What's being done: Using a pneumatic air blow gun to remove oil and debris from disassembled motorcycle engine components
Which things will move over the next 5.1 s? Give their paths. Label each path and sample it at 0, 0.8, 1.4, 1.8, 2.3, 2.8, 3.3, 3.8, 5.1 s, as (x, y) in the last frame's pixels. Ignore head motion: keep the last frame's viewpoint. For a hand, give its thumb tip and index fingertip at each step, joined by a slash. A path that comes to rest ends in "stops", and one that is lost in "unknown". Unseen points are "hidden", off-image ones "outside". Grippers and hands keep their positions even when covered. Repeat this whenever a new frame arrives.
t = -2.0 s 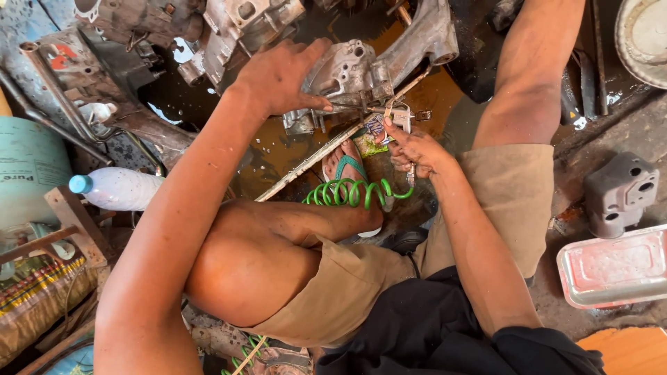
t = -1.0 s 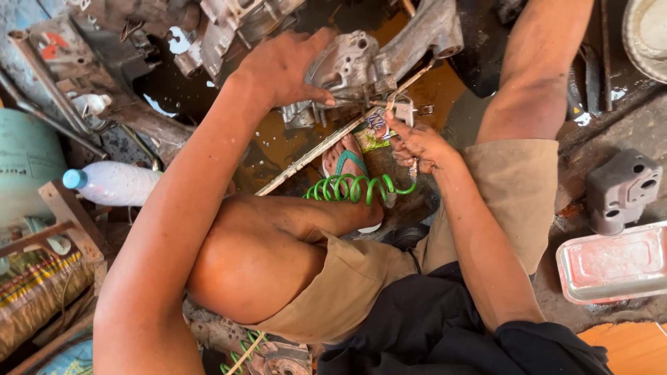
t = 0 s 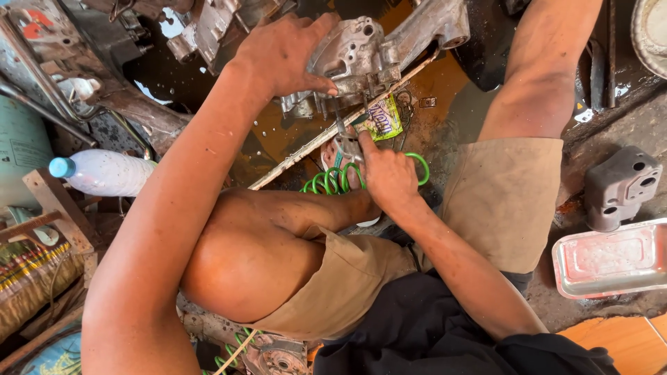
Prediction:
metal air blow gun with green coiled hose: (351, 143) (358, 139) (360, 142) (358, 140) (372, 136) (393, 142) (401, 118) (422, 109) (421, 123)
aluminium crankcase half with mounting arm: (369, 55) (368, 55) (369, 57) (372, 55) (374, 56) (375, 61) (377, 56) (382, 59) (383, 59)
left hand: (327, 95)/(329, 17) (326, 94)/(330, 16) (327, 93)/(331, 15) (328, 94)/(334, 15) (330, 95)/(334, 20) (334, 97)/(335, 22) (340, 100)/(339, 27) (343, 101)/(338, 31) (348, 102)/(345, 33)
right hand: (366, 162)/(368, 134) (381, 156)/(383, 136) (384, 156)/(384, 139) (384, 154)/(386, 133) (388, 161)/(393, 139) (390, 157)/(401, 145) (403, 140)/(419, 126) (405, 120)/(424, 127) (403, 132)/(416, 128)

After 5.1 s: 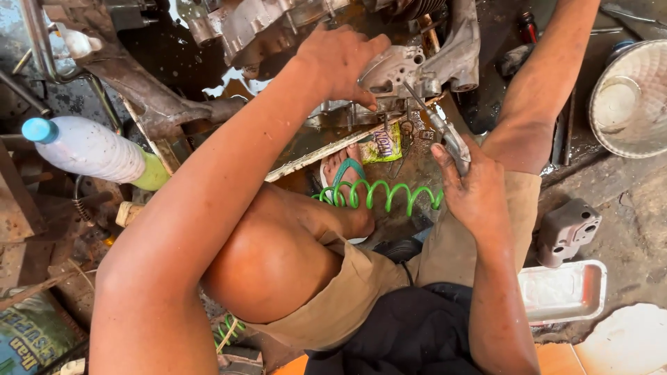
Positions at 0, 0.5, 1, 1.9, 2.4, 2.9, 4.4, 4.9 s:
metal air blow gun with green coiled hose: (451, 143) (421, 128) (405, 136) (368, 78) (351, 81) (391, 74) (462, 139) (451, 141)
aluminium crankcase half with mounting arm: (409, 77) (407, 75) (399, 74) (380, 86) (401, 68) (389, 73) (404, 89) (398, 89)
left hand: (367, 111)/(377, 45) (362, 108)/(372, 41) (349, 108)/(345, 50) (303, 101)/(323, 93) (313, 114)/(308, 117) (315, 116)/(313, 121) (390, 109)/(399, 61) (386, 104)/(394, 58)
right hand: (436, 148)/(444, 147) (410, 131)/(420, 128) (394, 145)/(403, 140) (353, 94)/(400, 112) (340, 96)/(388, 103) (374, 96)/(416, 110) (448, 135)/(443, 168) (443, 142)/(432, 169)

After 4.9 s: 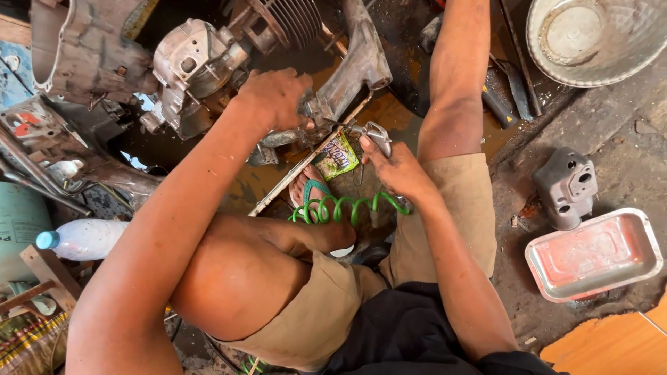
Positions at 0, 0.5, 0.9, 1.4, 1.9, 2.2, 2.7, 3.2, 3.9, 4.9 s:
metal air blow gun with green coiled hose: (376, 139) (401, 134) (388, 138) (379, 141) (378, 171) (361, 169) (349, 168) (347, 171) (341, 165) (353, 164)
left hand: (310, 125)/(306, 85) (310, 131)/(306, 88) (313, 127)/(310, 83) (312, 127)/(311, 80) (320, 125)/(316, 76) (310, 140)/(317, 69) (285, 134)/(314, 67) (283, 134)/(312, 68) (286, 137)/(309, 71) (283, 129)/(286, 86)
right hand: (367, 142)/(371, 169) (386, 138)/(382, 157) (375, 137)/(381, 164) (367, 142)/(375, 166) (369, 172)/(368, 180) (351, 175)/(367, 178) (346, 177)/(364, 169) (353, 186)/(364, 166) (357, 181)/(362, 160) (351, 172)/(360, 165)

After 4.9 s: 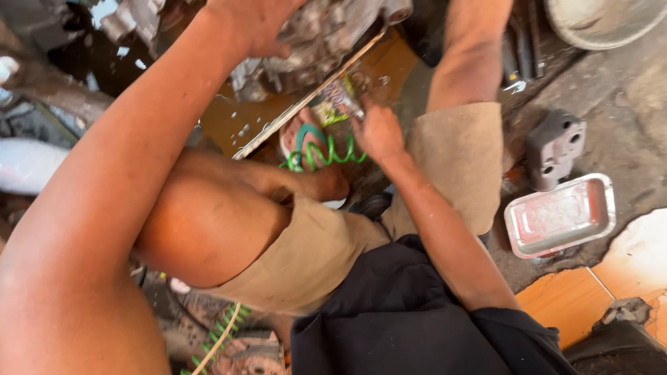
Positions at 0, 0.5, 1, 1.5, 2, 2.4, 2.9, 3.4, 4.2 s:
metal air blow gun with green coiled hose: (351, 106) (356, 101) (358, 95) (357, 96) (362, 99) (387, 89) (422, 66) (395, 62) (403, 64)
aluminium crankcase half with mounting arm: (319, 40) (325, 37) (336, 30) (326, 36) (326, 31) (326, 36) (314, 40) (309, 31) (334, 19)
left hand: (281, 58)/(287, 8) (285, 51)/outside (293, 52)/outside (292, 54)/outside (297, 61)/outside (293, 70)/(295, 0) (289, 78)/(286, 13) (274, 50)/outside (278, 22)/outside
right hand: (349, 113)/(358, 109) (347, 106)/(354, 112) (354, 103)/(363, 111) (348, 103)/(355, 111) (352, 105)/(370, 123) (373, 93)/(374, 113) (401, 64)/(402, 84) (383, 64)/(379, 84) (385, 78)/(390, 92)

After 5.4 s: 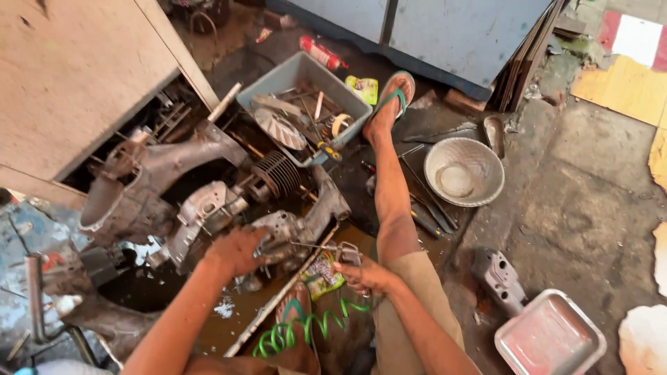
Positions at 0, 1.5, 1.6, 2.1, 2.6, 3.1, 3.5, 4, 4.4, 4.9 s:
metal air blow gun with green coiled hose: (348, 256) (339, 244) (340, 246) (346, 237) (342, 244) stops
left hand: (266, 253)/(264, 227) (273, 262)/(273, 237) (268, 254)/(271, 232) (269, 258)/(274, 233) (268, 252)/(278, 220) (275, 261)/(277, 226) (267, 263)/(278, 233) stops
right hand: (336, 257)/(343, 260) (327, 259)/(343, 275) (324, 254)/(341, 267) (325, 238)/(341, 259) (329, 248)/(336, 262) (329, 246)/(334, 265) (329, 249)/(332, 268) stops

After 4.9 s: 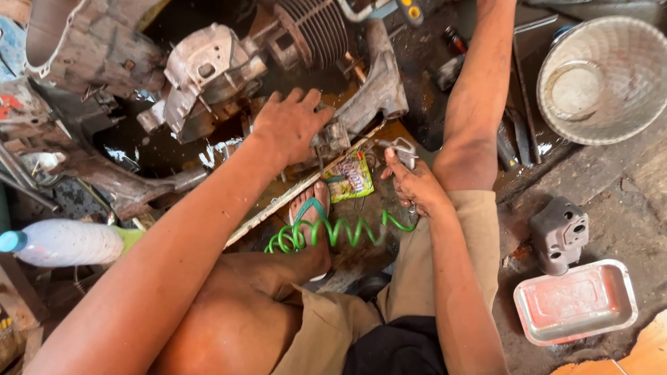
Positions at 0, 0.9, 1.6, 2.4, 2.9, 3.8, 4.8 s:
metal air blow gun with green coiled hose: (403, 153) (411, 150) (427, 138) (428, 89) (430, 94) (435, 88) (502, 79)
right hand: (393, 149)/(387, 176) (394, 148)/(390, 173) (413, 131)/(402, 144) (421, 79)/(409, 108) (424, 86)/(407, 114) (430, 74)/(415, 109) (502, 71)/(469, 88)

